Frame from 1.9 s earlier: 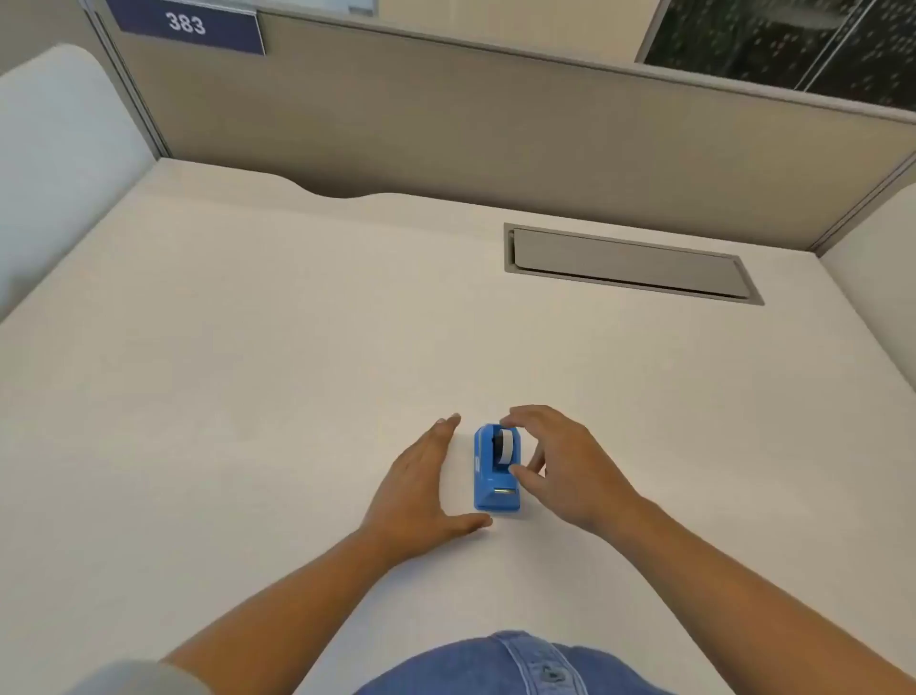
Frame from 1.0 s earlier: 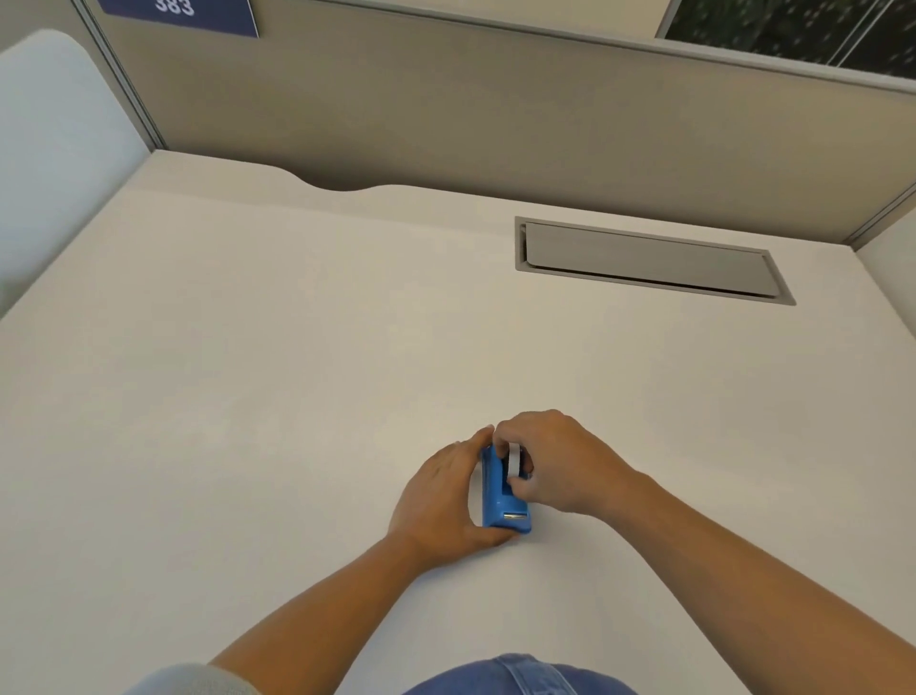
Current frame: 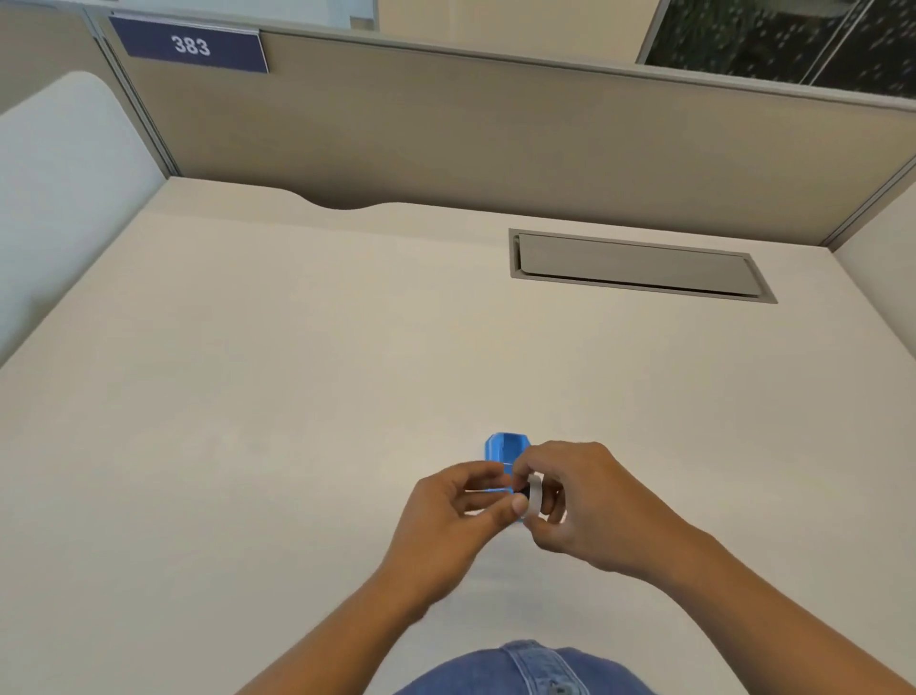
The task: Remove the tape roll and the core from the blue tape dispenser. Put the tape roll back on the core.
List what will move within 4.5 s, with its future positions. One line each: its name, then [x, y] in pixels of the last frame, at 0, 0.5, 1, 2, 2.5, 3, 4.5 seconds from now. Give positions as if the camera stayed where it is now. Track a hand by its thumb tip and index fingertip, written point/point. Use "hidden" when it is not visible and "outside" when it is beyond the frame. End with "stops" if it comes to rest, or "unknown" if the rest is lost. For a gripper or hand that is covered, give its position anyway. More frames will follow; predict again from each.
black dispenser core: [527, 493] [520, 532] [519, 541] [516, 528] [512, 521] [501, 518] [525, 521]
thin white tape roll: [537, 494] [531, 546] [540, 548] [579, 503] [569, 505] stops
translucent beige tape roll: hidden [590, 466] [590, 466] [590, 466] [590, 466] [591, 468] [580, 611]
left hand: [523, 503]/[509, 470] [518, 539]/[518, 514] [514, 548]/[515, 515] [512, 544]/[508, 511] [507, 533]/[506, 504] [495, 529]/[493, 503] [533, 544]/[526, 504]
right hand: [527, 517]/[521, 499] [517, 563]/[514, 487] [523, 565]/[526, 509] [563, 515]/[589, 495] [580, 474]/[585, 436] [571, 473]/[572, 438] [532, 550]/[532, 501]

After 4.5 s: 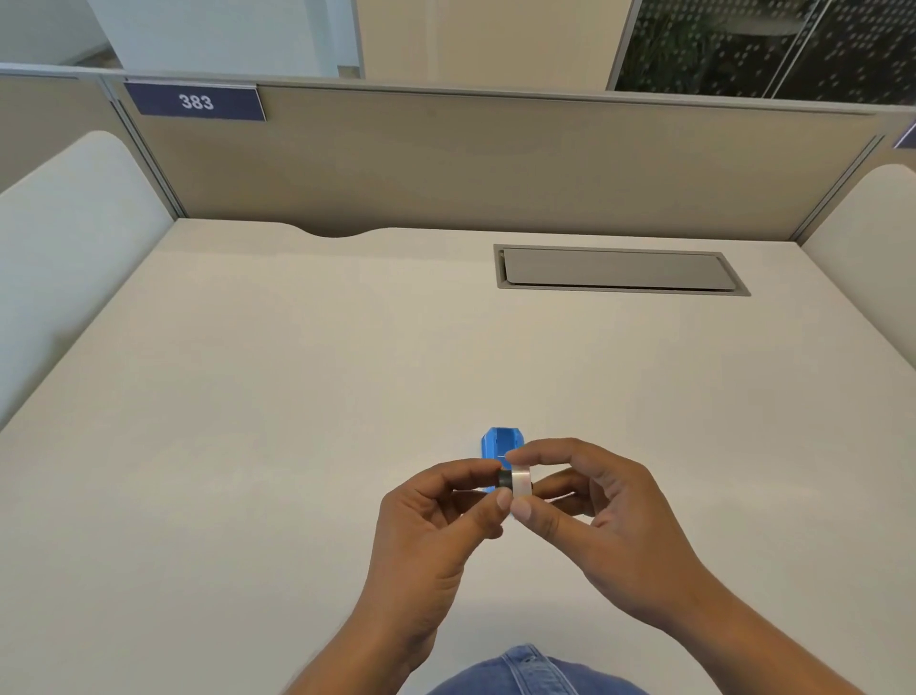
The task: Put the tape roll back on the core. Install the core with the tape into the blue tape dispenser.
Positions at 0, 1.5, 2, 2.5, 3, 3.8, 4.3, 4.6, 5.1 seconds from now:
black dispenser core: [507, 480] [509, 439] [505, 436] [503, 438] [502, 439] [503, 440] [504, 437] [503, 437] [504, 444]
translucent beige tape roll: [521, 483] [519, 433] [513, 428] [510, 430] [509, 432] [511, 432] [505, 429] [504, 430] [506, 437]
left hand: [514, 497]/[508, 466] [501, 437]/[507, 428] [497, 433]/[499, 425] [495, 435]/[497, 428] [496, 438]/[495, 426] [465, 472]/[477, 433] [516, 491]/[488, 405] stops
right hand: [512, 499]/[509, 457] [527, 443]/[525, 443] [520, 440]/[519, 437] [521, 443]/[517, 437] [522, 459]/[519, 423] [511, 455]/[495, 424] [506, 452]/[491, 419] [506, 454]/[500, 425] [506, 461]/[505, 438]

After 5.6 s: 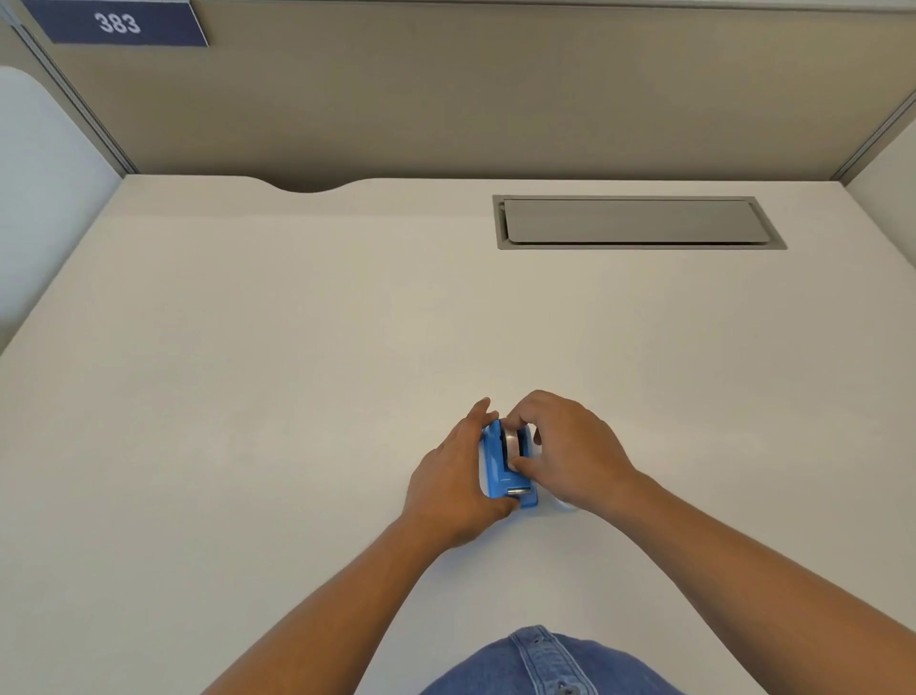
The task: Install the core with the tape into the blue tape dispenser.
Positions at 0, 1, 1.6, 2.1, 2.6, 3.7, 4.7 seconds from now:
left hand: [528, 498]/[486, 396] [525, 503]/[503, 421] [508, 513]/[502, 418] stops
right hand: [513, 457]/[508, 432] [510, 429]/[513, 445] [524, 435]/[517, 450] [522, 498]/[521, 507] [524, 538]/[529, 541] [532, 508]/[535, 477] [510, 501]/[536, 494]

